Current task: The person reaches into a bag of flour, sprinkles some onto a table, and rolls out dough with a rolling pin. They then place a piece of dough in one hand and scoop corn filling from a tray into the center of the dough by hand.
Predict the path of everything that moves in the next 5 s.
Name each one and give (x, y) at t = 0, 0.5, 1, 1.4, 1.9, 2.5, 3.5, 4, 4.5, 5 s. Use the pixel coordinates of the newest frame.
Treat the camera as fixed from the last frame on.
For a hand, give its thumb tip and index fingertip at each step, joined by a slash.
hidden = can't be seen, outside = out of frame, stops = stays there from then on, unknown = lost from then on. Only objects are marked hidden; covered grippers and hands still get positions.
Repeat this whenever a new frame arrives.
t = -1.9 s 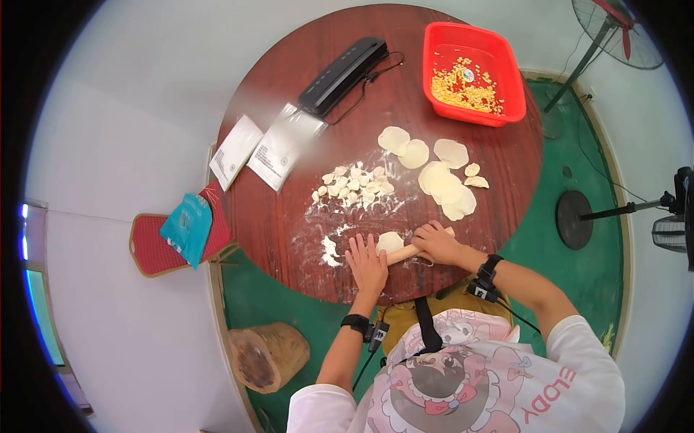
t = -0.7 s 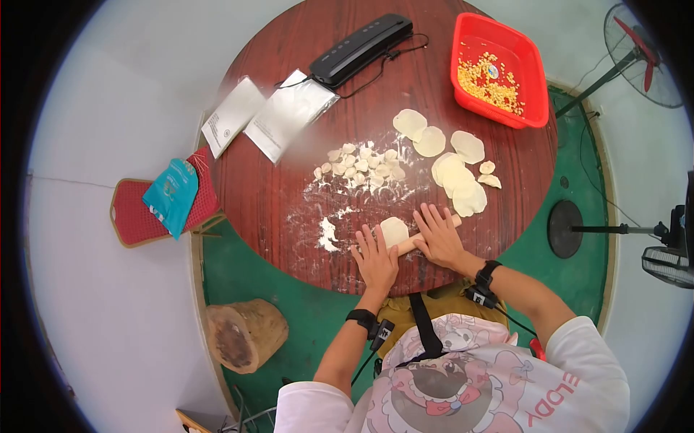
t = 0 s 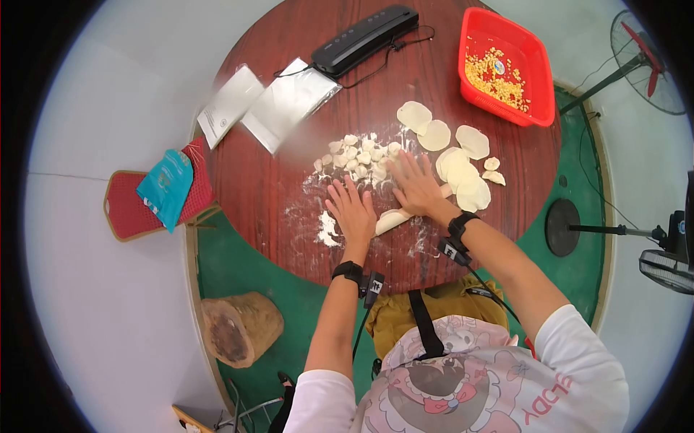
wooden rolling pin: (403, 214) (413, 240) (404, 214) (418, 235) (441, 253) (472, 248) (422, 247) (416, 224) (419, 238) (415, 219)
round dough wrapper: (389, 221) (405, 245) (390, 219) (395, 228) (392, 232) (394, 231) (410, 233) stops
right hand: (398, 190)/(391, 162) (417, 234)/(418, 205) (393, 187)/(399, 155) (424, 242)/(417, 210) (454, 253)/(448, 242) (483, 256)/(487, 242) (435, 253)/(435, 230) (425, 198)/(419, 169) (423, 226)/(422, 198) (419, 185)/(421, 159)

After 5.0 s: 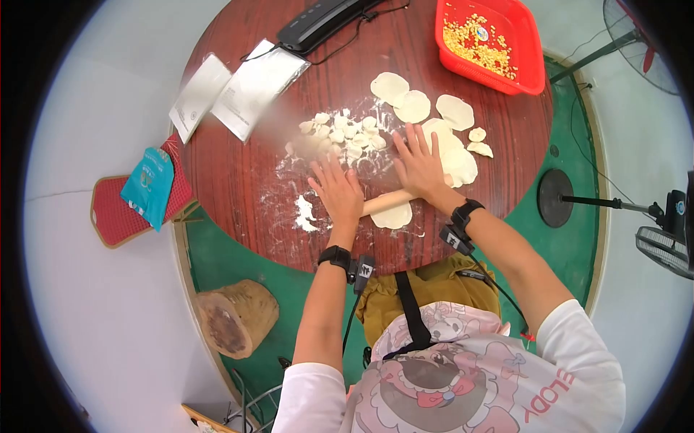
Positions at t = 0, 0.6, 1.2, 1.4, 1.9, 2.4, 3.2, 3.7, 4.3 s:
wooden rolling pin: (395, 198) (395, 208) (397, 217) (403, 229) (399, 206) (401, 225) (405, 233) (391, 204) (386, 203)
left hand: (351, 171)/(332, 153) (359, 195)/(341, 176) (368, 209)/(350, 189) (379, 235)/(362, 214) (362, 191)/(341, 171) (377, 231)/(361, 208) (384, 246)/(368, 221) (357, 190)/(336, 171) (355, 186)/(334, 168)
right hand: (398, 161)/(398, 133) (396, 184)/(394, 154) (400, 202)/(401, 173) (407, 232)/(414, 199) (389, 182)/(394, 150) (400, 226)/(404, 193) (410, 245)/(411, 209) (389, 175)/(387, 147) (387, 172)/(379, 144)

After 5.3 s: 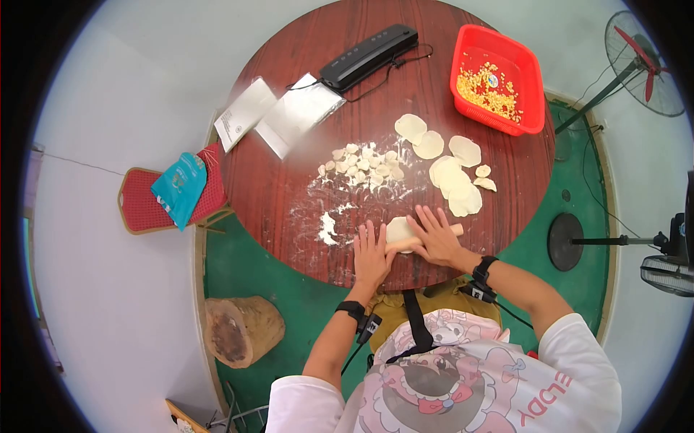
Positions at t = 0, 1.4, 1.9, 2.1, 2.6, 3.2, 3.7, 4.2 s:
wooden rolling pin: (408, 242) (423, 242) (377, 224) (378, 223) (378, 223) (377, 224) (375, 227) (373, 228)
left hand: (394, 248)/(381, 224) (393, 258)/(391, 243) (366, 251)/(355, 242) (370, 252)/(359, 244) (368, 254)/(359, 241) (366, 256)/(356, 238) (369, 254)/(356, 236) (376, 251)/(367, 232)
right hand: (413, 246)/(411, 216) (444, 228)/(443, 213) (421, 224)/(419, 216) (408, 225)/(405, 218) (405, 222)/(403, 216) (403, 222)/(401, 216) (403, 234)/(403, 228) (399, 227)/(402, 221)

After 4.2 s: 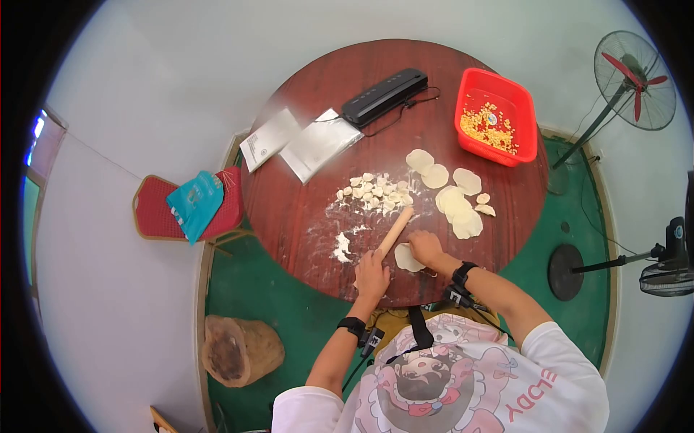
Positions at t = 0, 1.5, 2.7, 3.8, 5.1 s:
wooden rolling pin: (385, 246) (376, 241) (376, 241) (446, 251) (413, 250)
left hand: (387, 268)/(380, 249) (403, 262)/(402, 260) (405, 272)/(400, 248) (390, 264)/(378, 242) (389, 230)/(376, 212)
right hand: (408, 248)/(410, 242) (415, 261)/(412, 259) (417, 249)/(417, 245) (468, 261)/(472, 255) (421, 230)/(424, 207)

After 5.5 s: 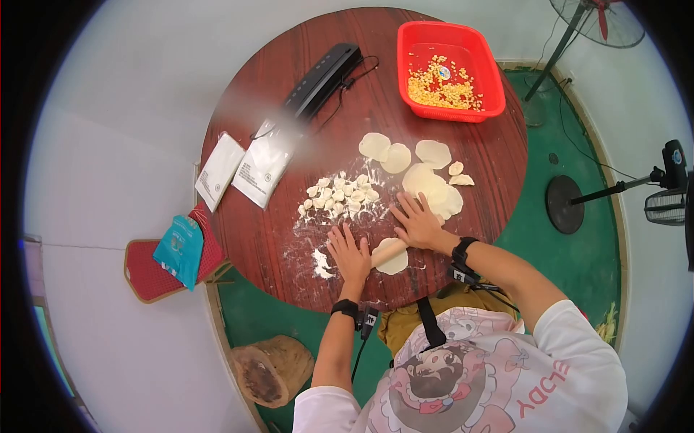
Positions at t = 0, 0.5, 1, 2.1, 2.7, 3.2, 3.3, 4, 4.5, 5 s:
wooden rolling pin: (395, 249) (409, 263) (413, 267) (342, 282) (345, 261) (341, 256) (342, 255) (342, 264) stops
round dough wrapper: (390, 257) (390, 257) (390, 257) (389, 257) (385, 263) (402, 242) (411, 238) (498, 146) (520, 127) (514, 137)
left hand: (364, 239)/(344, 224) (393, 282)/(381, 262) (399, 285)/(392, 274) (350, 308)/(337, 305) (354, 290)/(337, 286) (350, 283)/(336, 280) (350, 280)/(336, 276) (462, 140)/(486, 137) (510, 123)/(503, 118) (474, 127)/(488, 123)
right hand: (398, 229)/(393, 204) (418, 268)/(410, 240) (428, 266)/(421, 254) (391, 243)/(387, 236) (391, 255)/(392, 252) (411, 245)/(410, 243) (417, 242)/(415, 239) (505, 131)/(497, 134) (520, 106)/(515, 113) (523, 119)/(513, 118)

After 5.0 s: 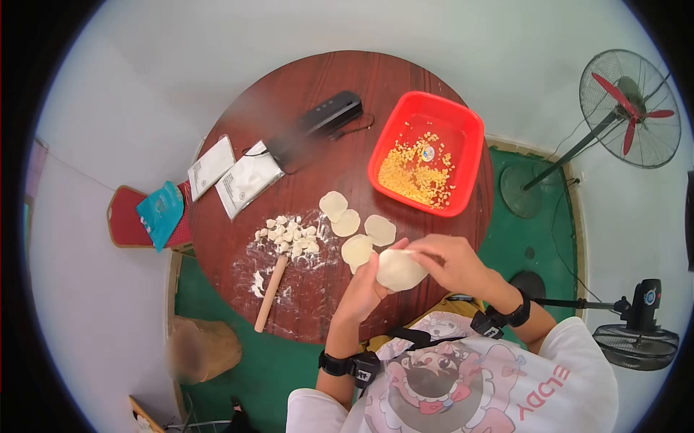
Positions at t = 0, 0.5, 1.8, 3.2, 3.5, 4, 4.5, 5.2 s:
round dough wrapper: (401, 270) (434, 248) (435, 215) (450, 203) stops
pinch of corn kernels: hidden hidden (430, 183) (449, 182) (453, 189) (462, 200) stops
left hand: (372, 248)/(400, 241) (397, 235)/(431, 225) (418, 215)/(416, 203) (432, 196)/(438, 187) stops
right hand: (415, 258)/(409, 253) (433, 233)/(430, 231) (430, 186)/(429, 186) (449, 190)/(445, 189) (458, 201)/(453, 198) (467, 199)/(461, 198) (473, 198)/(469, 200) (465, 189)/(459, 191)

